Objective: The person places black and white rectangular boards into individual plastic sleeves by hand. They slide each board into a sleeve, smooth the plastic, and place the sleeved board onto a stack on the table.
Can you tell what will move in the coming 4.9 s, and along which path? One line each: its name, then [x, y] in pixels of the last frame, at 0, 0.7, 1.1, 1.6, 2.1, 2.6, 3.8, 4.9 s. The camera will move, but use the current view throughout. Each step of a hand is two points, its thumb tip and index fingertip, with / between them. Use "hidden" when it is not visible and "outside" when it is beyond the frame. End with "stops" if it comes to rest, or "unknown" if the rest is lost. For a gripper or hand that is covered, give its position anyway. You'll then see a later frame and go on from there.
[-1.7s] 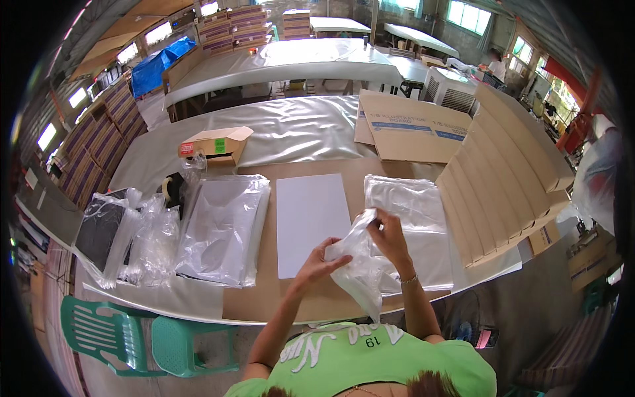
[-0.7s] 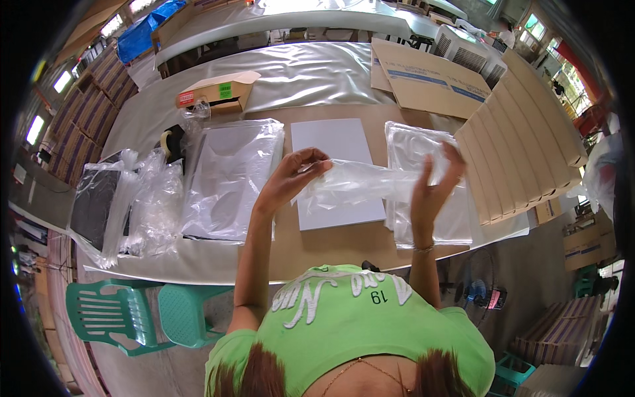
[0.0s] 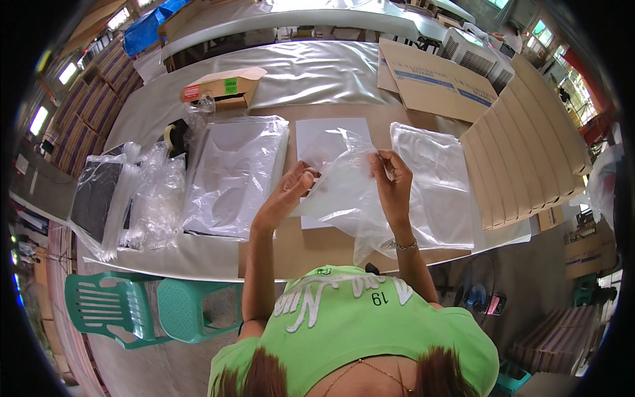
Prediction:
clear plastic sleeve: [345, 194] [358, 187] [355, 180] [350, 182] [351, 202] [347, 202] [363, 199] [343, 215]
left hand: [310, 174]/[320, 165] [340, 169]/[324, 162] [332, 178]/[327, 168] [327, 172]/[331, 177] [324, 172]/[331, 172] [326, 172]/[333, 174] [288, 202]/[303, 199] [289, 220]/[284, 214]
right hand: [373, 157]/[371, 158] [378, 160]/[379, 160] [374, 153]/[376, 153] [369, 151]/[376, 146] [346, 184]/[349, 175] [348, 187]/[348, 181] [423, 173]/[408, 163] [395, 214]/[391, 207]

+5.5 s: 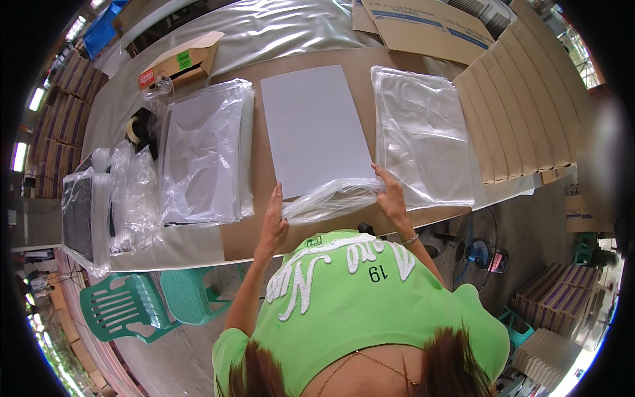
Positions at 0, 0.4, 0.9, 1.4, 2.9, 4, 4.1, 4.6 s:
clear plastic sleeve: [330, 199] [330, 194] [335, 214] [329, 256] [357, 262] [349, 279] stops
black and white rectangular board: [316, 129] [317, 128] [324, 194] [314, 229] [378, 246] [350, 276] stops
left hand: [288, 213]/[279, 184] [277, 206]/[273, 185] [212, 223]/[206, 197] [212, 292]/[203, 273] [274, 240]/[277, 212] [275, 220]/[270, 200] [275, 220]/[270, 200] [275, 235]/[274, 211]
right hand: [380, 190]/[374, 165] [393, 184]/[379, 159] [477, 185]/[472, 156] [470, 199]/[475, 194] [398, 204]/[387, 197] [379, 206]/[375, 192] [379, 206]/[375, 192] [383, 211]/[380, 200]

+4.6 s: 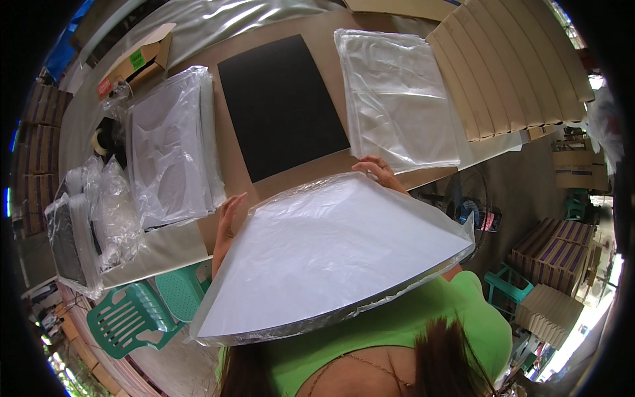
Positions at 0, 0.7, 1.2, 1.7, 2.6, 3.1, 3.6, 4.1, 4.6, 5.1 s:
clear plastic sleeve: [332, 258] [299, 125] [164, 137] [176, 148] [167, 151] stops
black and white rectangular board: [332, 258] [300, 124] [163, 140] [173, 151] [164, 154] stops
clear plastic sleeve: [399, 97] [399, 97] [399, 97] [399, 97] [399, 97] [398, 100] [375, 104] [350, 117] [351, 103] [364, 101]
left hand: [251, 221]/[246, 197] [253, 195]/[253, 194] [143, 210]/[139, 197] [141, 210]/[132, 201] [207, 155]/[197, 136] [231, 144]/[221, 123] [335, 136]/[327, 113] [314, 122]/[322, 124] [322, 131]/[337, 144] [297, 135]/[300, 139]
right hand: [362, 179]/[357, 168] [347, 174]/[346, 168] [369, 171]/[358, 162] [360, 155]/[356, 151] [378, 123]/[387, 111] [378, 117]/[388, 112] [364, 85]/[367, 93] [366, 70]/[369, 80] [392, 61]/[393, 69] [464, 51]/[460, 53]

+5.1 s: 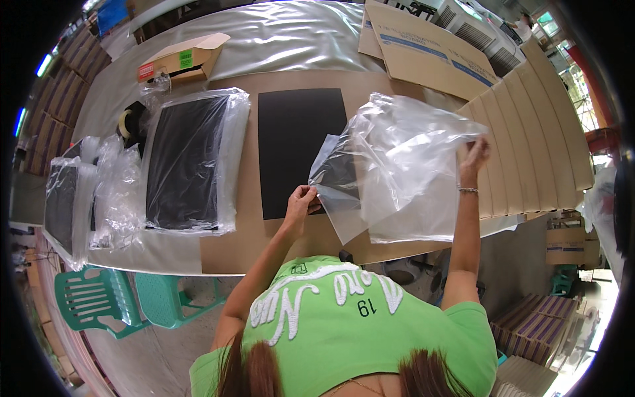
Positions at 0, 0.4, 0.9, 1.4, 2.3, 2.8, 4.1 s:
clear plastic sleeve: [382, 169] [373, 174] [349, 173] [320, 167] [320, 207] [325, 223] [314, 205]
clear plastic sleeve: [437, 139] [433, 152] [435, 163] [402, 181] stops
left hand: [314, 187]/[316, 190] [331, 198]/[328, 199] [303, 183]/[310, 188] [299, 198]/[297, 200] [253, 181]/[247, 174] [241, 184]/[261, 178] [253, 211]/[253, 201]
right hand: [480, 135]/[476, 136] [415, 164]/[424, 148] [401, 175]/[408, 162] [343, 194]/[341, 168] [365, 186]/[367, 187] [408, 183]/[388, 190] [398, 194]/[386, 197]

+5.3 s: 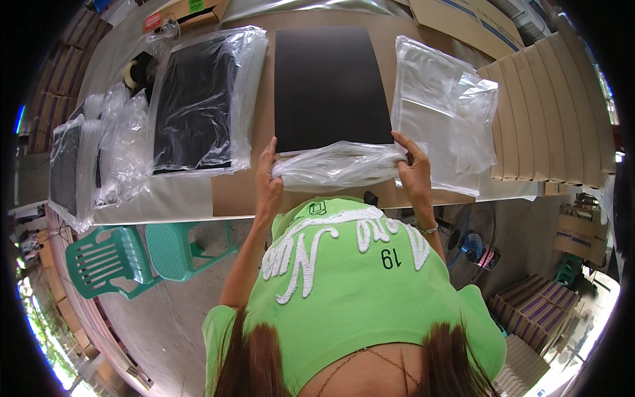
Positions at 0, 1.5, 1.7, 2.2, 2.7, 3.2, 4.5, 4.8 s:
clear plastic sleeve: [337, 166] [334, 209] [340, 190] [344, 257] [340, 261] [338, 260] [345, 260] [347, 261]
black and white rectangular board: [330, 91] [352, 160] [342, 186] [344, 246] [340, 258] [338, 259] [345, 259] [347, 260]
left hand: [282, 170]/[275, 141] [155, 229]/[138, 189] [182, 197]/[188, 172] [256, 210]/[263, 180] [263, 180]/[263, 159] [260, 174]/[256, 153] [267, 177]/[267, 183] [268, 178]/[264, 173]
right hand: [401, 163]/[397, 132] [512, 198]/[516, 193] [497, 179]/[499, 170] [444, 195]/[437, 181] [396, 177]/[390, 162] [391, 173]/[388, 155] [386, 177]/[384, 164] [395, 173]/[391, 162]

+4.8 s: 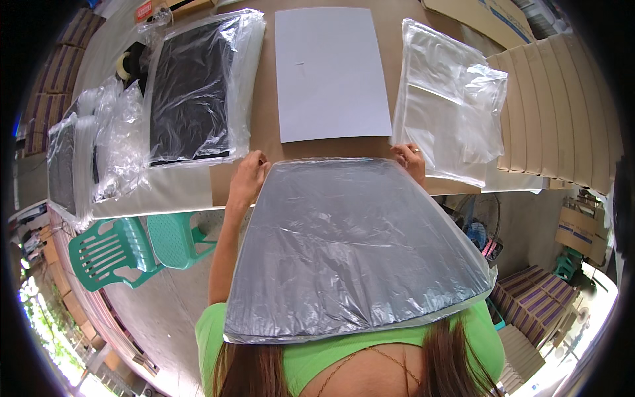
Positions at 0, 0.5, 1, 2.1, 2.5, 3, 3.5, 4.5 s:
clear plastic sleeve: [349, 250] [350, 225] [236, 73] [200, 88] stops
black and white rectangular board: [349, 250] [350, 225] [232, 71] [196, 89] stops
clear plastic sleeve: [455, 99] [455, 99] [455, 99] [455, 99] [459, 108] [449, 103] [327, 105] [373, 147]
left hand: [267, 166]/[264, 161] [280, 165]/[292, 161] [177, 145]/[172, 132] [170, 119]/[159, 106] [288, 97]/[285, 75] [360, 132]/[360, 99] [379, 133]/[364, 96] [367, 116]/[351, 82]
right hand: [399, 160]/[395, 148] [375, 164]/[375, 152] [378, 157]/[375, 155] [417, 121]/[420, 114] [453, 118]/[462, 114] [449, 91]/[436, 93] [383, 89]/[375, 70] [390, 96]/[378, 94]

